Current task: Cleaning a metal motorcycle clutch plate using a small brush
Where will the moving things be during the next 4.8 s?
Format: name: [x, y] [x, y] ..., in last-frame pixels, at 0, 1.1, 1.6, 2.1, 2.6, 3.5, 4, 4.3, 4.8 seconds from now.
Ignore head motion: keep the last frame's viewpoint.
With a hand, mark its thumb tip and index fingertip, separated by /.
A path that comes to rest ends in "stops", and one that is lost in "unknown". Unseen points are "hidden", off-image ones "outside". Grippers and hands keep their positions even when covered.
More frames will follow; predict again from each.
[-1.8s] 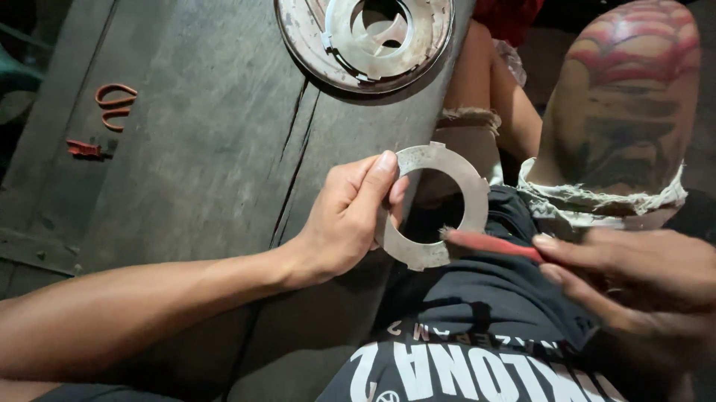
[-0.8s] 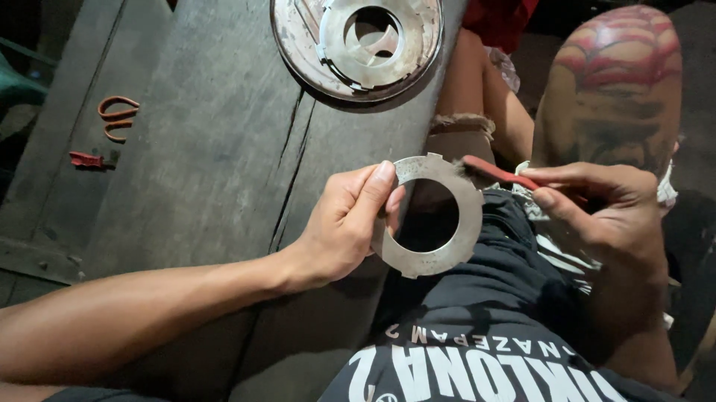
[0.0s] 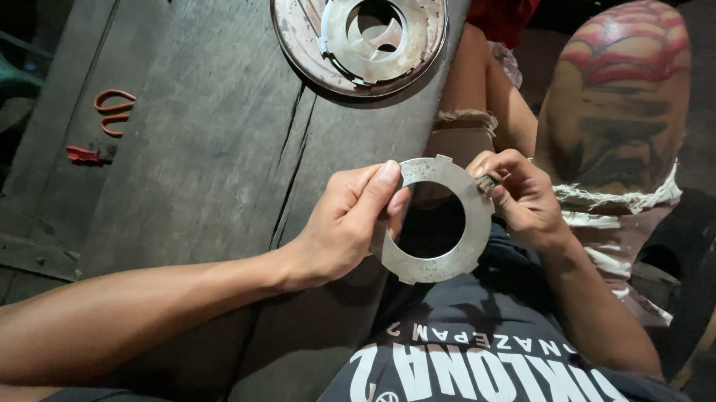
tabbed metal clutch plate ring: [432, 220] [436, 224] [435, 225] [434, 224] [435, 230] [428, 215] [430, 223] [420, 199] [424, 206]
small red-handled brush: [492, 181] [497, 191] [496, 194] [496, 196] [493, 191] [510, 247] [481, 181] [489, 264] [541, 194]
left hand: [396, 162]/[397, 219] [403, 165]/[401, 222] [405, 167]/[400, 223] [405, 166]/[400, 224] [406, 170]/[404, 225] [394, 170]/[394, 215] [398, 179]/[396, 222] [376, 160]/[385, 197] [386, 164]/[391, 204]
right hand: [495, 186]/[480, 175] [491, 189]/[478, 183] [497, 188]/[488, 180] [499, 183]/[492, 176] [504, 185]/[499, 177] [552, 270]/[535, 238] [521, 195]/[519, 183] [523, 279]/[509, 250] [562, 196]/[569, 186]

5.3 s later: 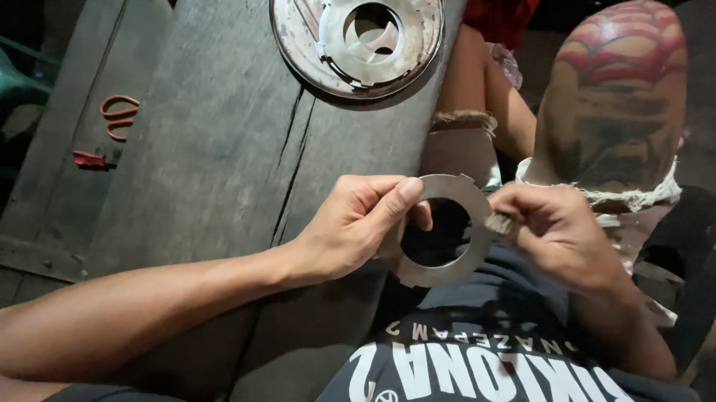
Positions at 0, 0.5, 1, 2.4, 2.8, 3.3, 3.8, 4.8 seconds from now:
tabbed metal clutch plate ring: [437, 231] [455, 198] [455, 195] [456, 201] [450, 200] [455, 200] [428, 160] [462, 229]
small red-handled brush: [503, 221] [562, 185] [516, 173] [493, 183] [484, 199] [506, 178] [525, 232] [515, 200]
left hand: [416, 185]/[423, 228] [440, 239]/[427, 263] [432, 234]/[423, 257] [434, 238]/[412, 268] [431, 237]/[408, 267] [433, 236]/[410, 270] [411, 194]/[414, 222] [436, 255]/[415, 283]
right hand: [496, 222]/[484, 226] [506, 199]/[522, 230] [545, 182]/[542, 149] [517, 215]/[509, 192] [530, 252]/[498, 197] [528, 194]/[523, 176] [545, 252]/[535, 224] [539, 227]/[524, 200]

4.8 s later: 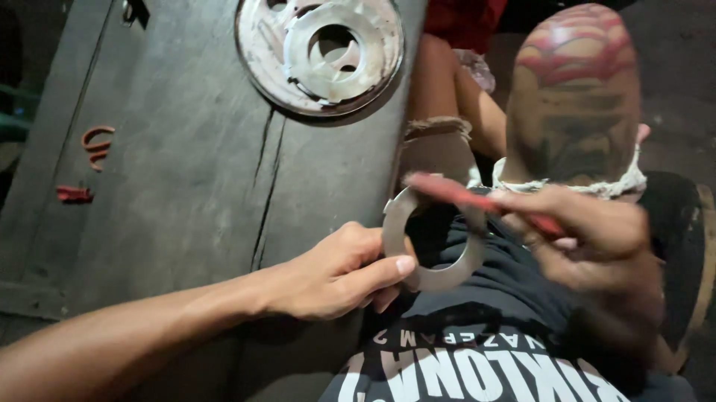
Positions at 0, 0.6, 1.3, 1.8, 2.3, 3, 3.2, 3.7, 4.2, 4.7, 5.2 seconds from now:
tabbed metal clutch plate ring: [434, 234] [441, 237] [441, 236] [435, 232] [422, 208] [418, 200] [418, 194] [434, 224] [410, 184] [430, 223] [437, 226]
small red-handled brush: [483, 202] [468, 214] [467, 221] [514, 200] [526, 217] [508, 204] [507, 250] [500, 190] [496, 236] [505, 188] [552, 161]
left hand: [411, 262]/[394, 291] [417, 267]/[399, 294] [413, 267]/[410, 289] [410, 261]/[403, 286] [401, 238]/[398, 268] [397, 229]/[404, 256] [394, 225]/[403, 248] [408, 256]/[403, 280] [390, 218]/[387, 239] [405, 252]/[396, 278] [405, 255]/[397, 282]
right hand: [507, 226]/[491, 201] [489, 243]/[481, 212] [494, 247]/[477, 220] [536, 219]/[523, 200] [548, 244]/[537, 215] [532, 231]/[528, 208] [541, 277]/[525, 246] [518, 209]/[514, 187] [521, 266]/[503, 243] [520, 210]/[512, 187] [569, 170]/[564, 147]

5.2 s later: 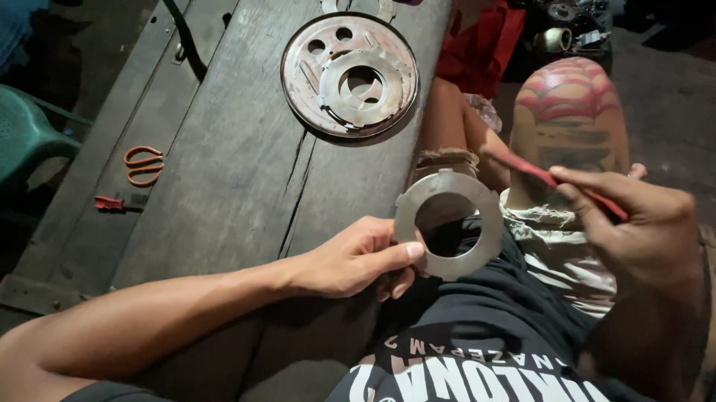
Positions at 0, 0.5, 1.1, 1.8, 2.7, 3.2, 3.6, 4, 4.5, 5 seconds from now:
tabbed metal clutch plate ring: [449, 224] [448, 229] [451, 229] [453, 228] [448, 233] [432, 203] stops
small red-handled brush: [550, 179] [549, 188] [501, 194] [536, 179] [481, 181] [509, 213] [510, 225] [504, 227] [501, 210] [518, 201]
left hand: [420, 248]/[411, 275] [419, 250]/[408, 275] [421, 252]/[406, 275] [421, 249]/[412, 273] [425, 256]/[410, 281] [414, 227]/[412, 256] stops
right hand: [566, 188]/[560, 167] [575, 192]/[567, 175] [519, 196]/[503, 196] [543, 182]/[504, 197] [497, 178]/[500, 175] [528, 213]/[532, 211] [527, 228]/[529, 218] [520, 228]/[522, 212] [522, 210]/[522, 202] [535, 204]/[536, 192]

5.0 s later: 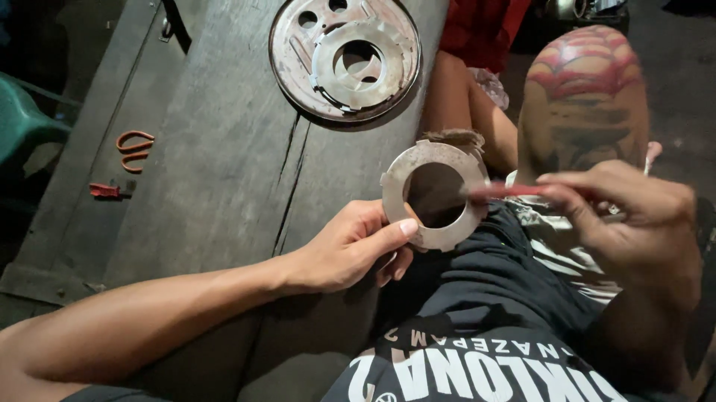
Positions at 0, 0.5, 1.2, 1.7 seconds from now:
small red-handled brush: [526, 190] [509, 225] [464, 313] [436, 294]
right hand: [545, 193]/[546, 179] [528, 227]/[525, 214] [508, 300]/[439, 260] [525, 304]/[405, 239]

